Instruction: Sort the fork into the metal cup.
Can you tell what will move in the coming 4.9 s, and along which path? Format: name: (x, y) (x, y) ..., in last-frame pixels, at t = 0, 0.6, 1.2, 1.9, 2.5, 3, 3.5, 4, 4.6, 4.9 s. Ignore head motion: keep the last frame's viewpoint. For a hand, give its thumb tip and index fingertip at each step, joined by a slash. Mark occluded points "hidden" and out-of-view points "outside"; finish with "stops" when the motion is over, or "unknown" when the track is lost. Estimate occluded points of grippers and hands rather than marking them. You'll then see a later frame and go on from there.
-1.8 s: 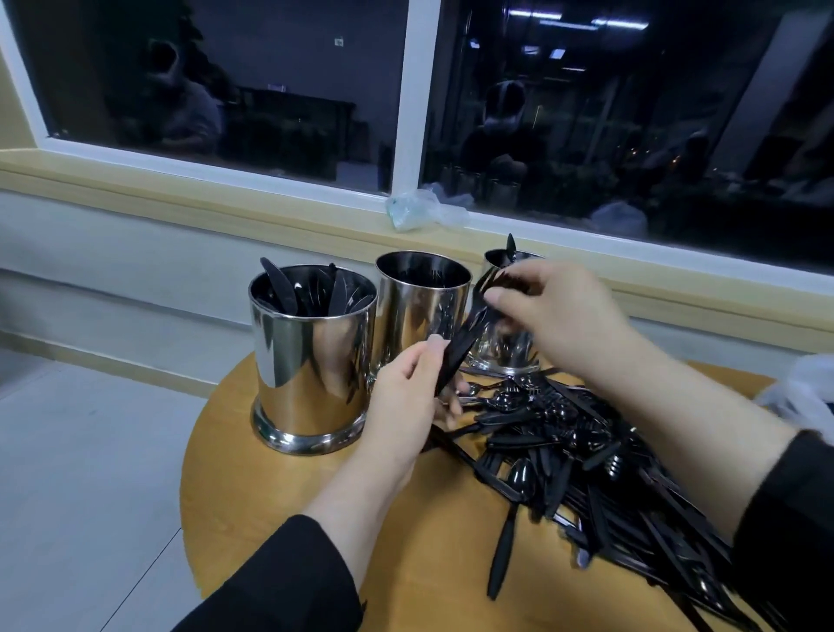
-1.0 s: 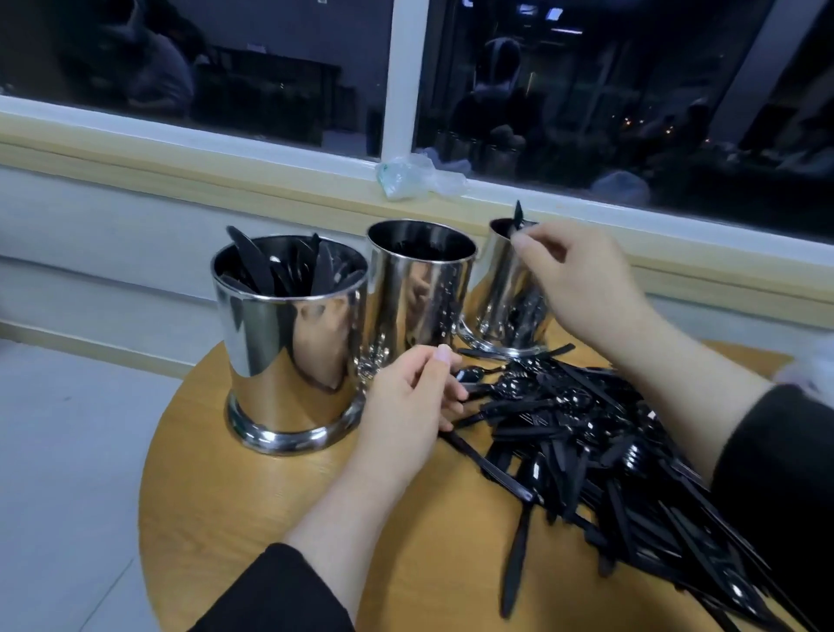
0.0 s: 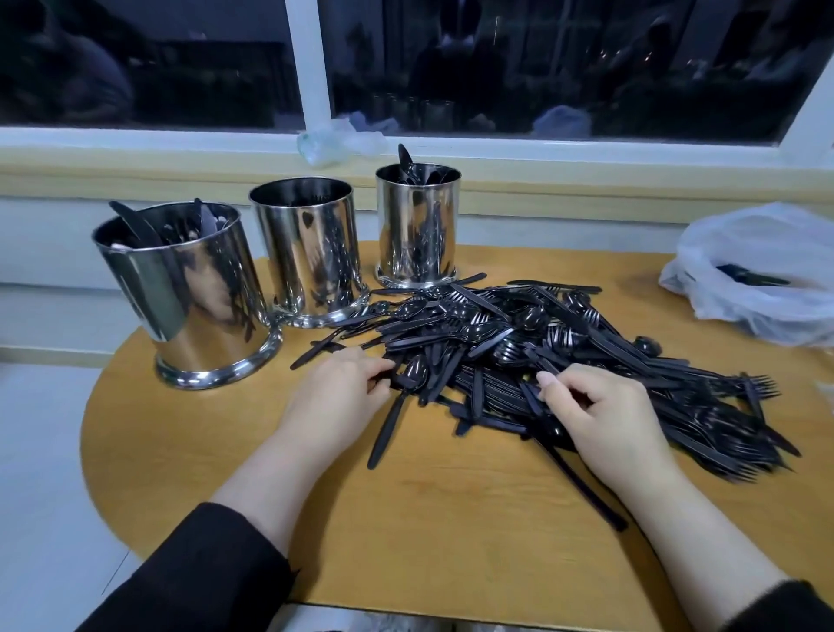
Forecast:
bunch of black plastic knives: hidden hidden (476, 320) (529, 346) (538, 344) (506, 337) (502, 336) (503, 338) (528, 352) (551, 371)
left hand: (387, 372)/(394, 352) (388, 369)/(404, 362) (447, 361)/(462, 331) (505, 379)/(526, 382) (516, 386)/(539, 399) (500, 379)/(525, 376) (496, 378)/(521, 375) (497, 379)/(521, 377) (519, 392)/(541, 412) (538, 406)/(561, 416)
right hand: (546, 377)/(553, 412) (541, 380)/(554, 418) (610, 382)/(597, 370) (617, 386)/(612, 376) (594, 352)/(592, 368) (619, 424)/(600, 423) (598, 415)/(604, 397) (617, 406)/(607, 385) (600, 415)/(578, 407) (586, 416)/(561, 401)

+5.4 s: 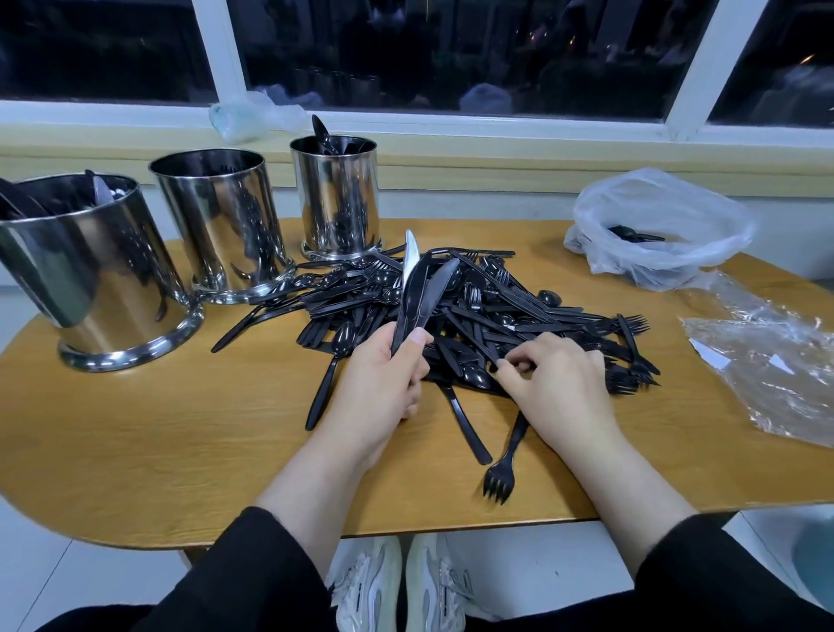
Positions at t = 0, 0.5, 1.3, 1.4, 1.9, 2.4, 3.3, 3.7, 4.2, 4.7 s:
bunch of black plastic knives: (414, 302) (414, 301) (397, 293) (397, 293) (431, 299) (426, 300) (431, 304) (424, 301) (414, 297) (411, 292)
left hand: (418, 326)/(432, 336) (423, 326)/(431, 334) (408, 329)/(421, 339) (406, 327)/(421, 336) (429, 333)/(444, 344) (429, 333)/(434, 327) (433, 335)/(438, 330) (425, 336)/(414, 319) (416, 327)/(414, 341) (413, 327)/(414, 339)
right hand: (501, 355)/(504, 362) (503, 356)/(511, 355) (551, 347)/(533, 338) (537, 350)/(518, 348) (579, 313)/(571, 297) (556, 353)/(549, 336) (534, 359)/(515, 351) (524, 358)/(505, 350) (543, 335)/(537, 303) (546, 406)/(515, 399)

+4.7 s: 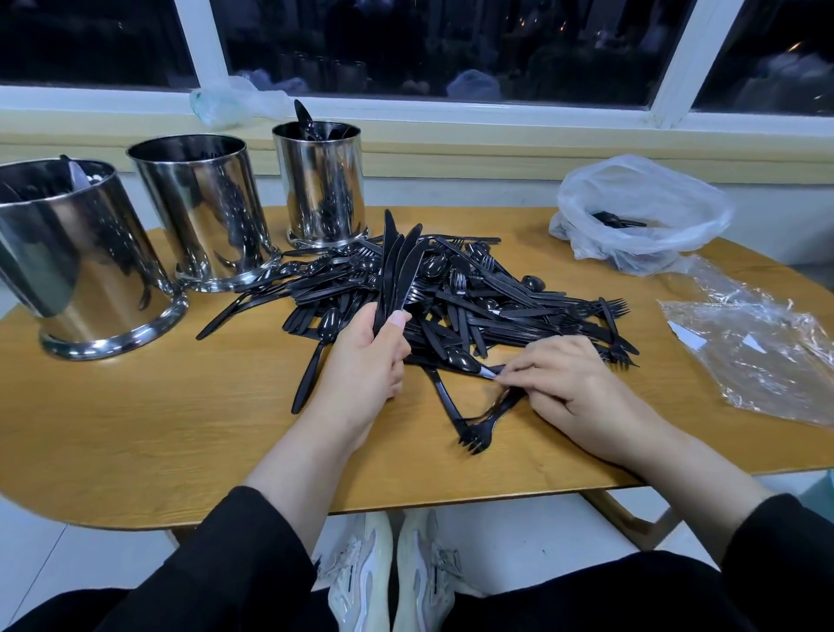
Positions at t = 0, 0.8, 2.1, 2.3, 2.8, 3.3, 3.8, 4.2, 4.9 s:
bunch of black plastic knives: (395, 276) (395, 278) (421, 286) (414, 286) (427, 291) (428, 298) (437, 298) (435, 295) (412, 291)
bunch of black plastic forks: hidden hidden (455, 325) (461, 334) (455, 340) (452, 321) (458, 314) (457, 313) (438, 303)
left hand: (397, 311)/(399, 323) (397, 310)/(403, 322) (423, 321)/(431, 342) (423, 324)/(427, 343) (431, 329)/(434, 343) (430, 331)/(434, 351) (436, 332)/(424, 354) (438, 331)/(433, 353) (421, 322)/(429, 342)
right hand: (527, 386)/(497, 381) (519, 407)/(508, 404) (432, 333)/(440, 340) (460, 335)/(469, 351) (474, 329)/(458, 341) (449, 327)/(437, 344) (531, 365)/(514, 339) (529, 374)/(518, 376) (435, 355)/(422, 360)

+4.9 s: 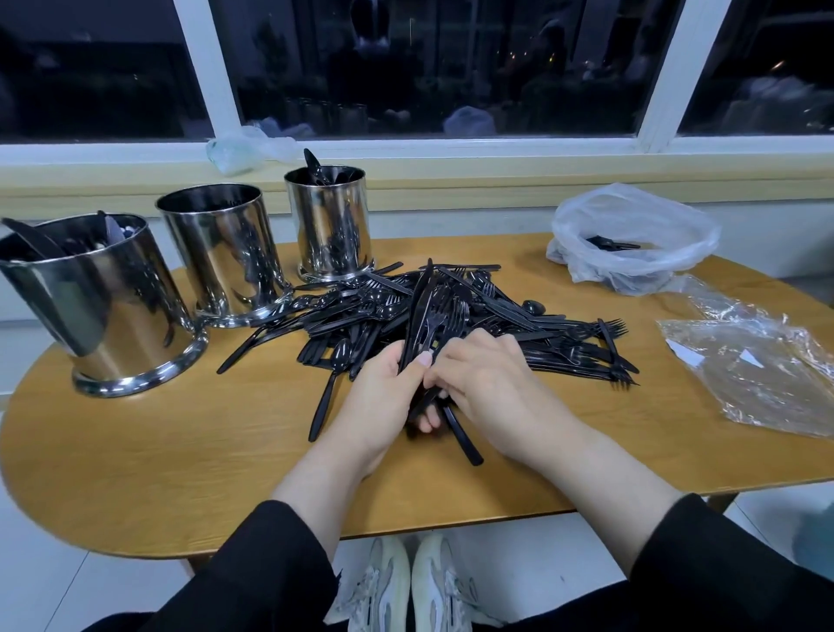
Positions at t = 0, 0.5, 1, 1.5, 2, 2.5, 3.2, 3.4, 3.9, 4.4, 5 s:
bunch of black plastic knives: (418, 322) (407, 315) (444, 299) (464, 261) (467, 263) (476, 263) (483, 269) (484, 268) (485, 269) (479, 265) (475, 268)
bunch of black plastic forks: (443, 332) (435, 335) (463, 317) (482, 278) (485, 281) (488, 280) (494, 287) (495, 286) (496, 287) (492, 284) (487, 287)
left hand: (428, 350)/(436, 369) (417, 344)/(423, 363) (449, 330)/(460, 344) (465, 289)/(472, 302) (468, 290)/(475, 303) (477, 293)/(472, 321) (479, 297)/(473, 328) (480, 297)/(476, 329) (481, 297)/(476, 330) (476, 296)/(474, 323) (473, 299)/(476, 319)
right hand: (443, 382)/(430, 387) (455, 350)/(462, 330) (482, 301)/(476, 300) (499, 262)/(499, 276) (501, 262)/(495, 264) (552, 309)/(553, 314) (578, 335)/(567, 328) (575, 339)/(568, 331) (559, 340)/(559, 333) (561, 322)/(567, 320) (558, 310)/(553, 306)

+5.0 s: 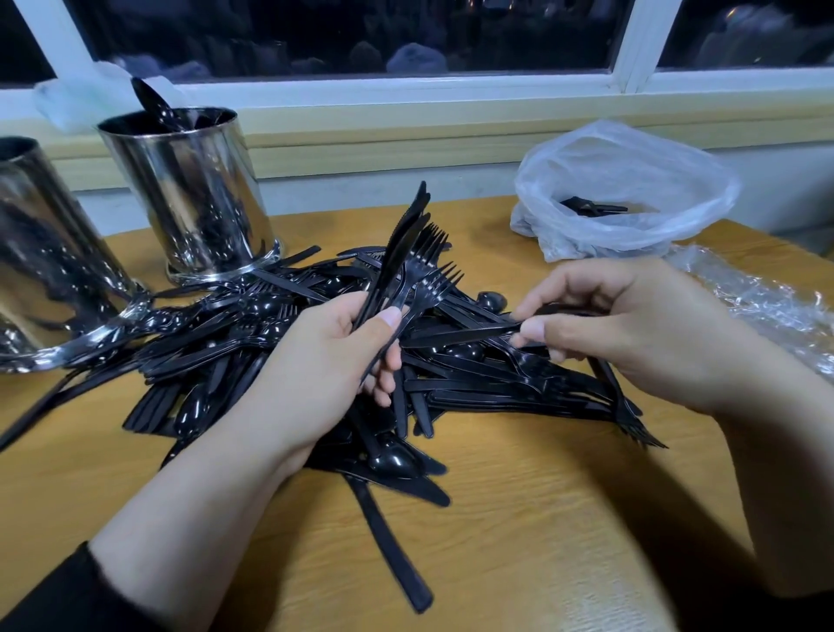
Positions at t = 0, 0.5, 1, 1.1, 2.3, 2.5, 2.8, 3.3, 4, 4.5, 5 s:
bunch of black plastic knives: (395, 261) (421, 276) (402, 280) (405, 279) (376, 262) (380, 268) (396, 263) (391, 274) (394, 255) (349, 236) outside
bunch of black plastic forks: (417, 289) (449, 313) (438, 309) (440, 306) (413, 288) (420, 294) (431, 294) (430, 311) (438, 309) (420, 296) (186, 155)
left hand: (395, 311)/(402, 341) (424, 327)/(443, 346) (414, 326)/(403, 355) (414, 328)/(407, 357) (391, 313)/(390, 347) (394, 318)/(396, 344) (412, 321)/(421, 335) (412, 325)/(419, 338) (409, 306)/(426, 345) (377, 292)/(409, 322) (8, 251)/(73, 278)
right hand: (528, 328)/(520, 323) (462, 326)/(491, 301) (540, 316)/(549, 325) (545, 367)/(547, 356) (598, 252)/(592, 244) (540, 277)/(525, 276) (462, 292)/(445, 283) (476, 299)/(444, 289) (438, 254)/(446, 298) (419, 235)/(421, 276) (104, 17)/(162, 98)

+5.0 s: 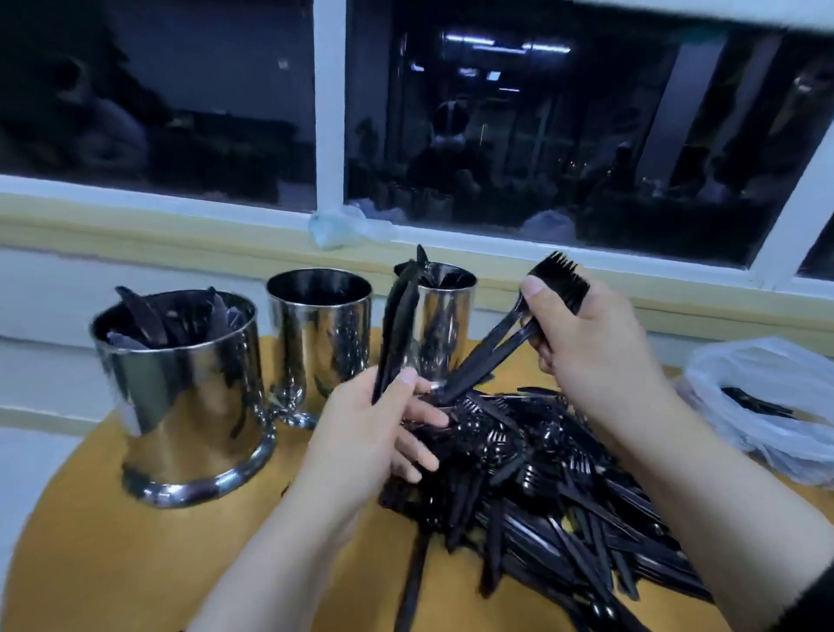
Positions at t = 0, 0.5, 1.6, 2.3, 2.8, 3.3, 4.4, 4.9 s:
bunch of black plastic knives: (396, 332) (242, 310) (225, 308) (128, 313) (186, 335) hidden hidden hidden
bunch of black plastic forks: (508, 331) (349, 237) (299, 292) (299, 292) (299, 292) hidden hidden hidden
pair of black plastic forks: hidden hidden hidden hidden hidden hidden (716, 525) (707, 469)
left hand: (406, 372)/(425, 394) (274, 350)/(294, 387) (245, 327)/(296, 364) (118, 335)/(147, 388) (386, 392)/(395, 442) (728, 497)/(704, 512) (706, 528)/(682, 497) (705, 487)/(682, 506)
right hand: (529, 275)/(538, 314) (343, 187)/(356, 199) (270, 278)/(287, 301) (172, 263)/(202, 292) (507, 393)/(495, 417) outside/(816, 521) (738, 539)/(726, 509) (829, 483)/(819, 478)

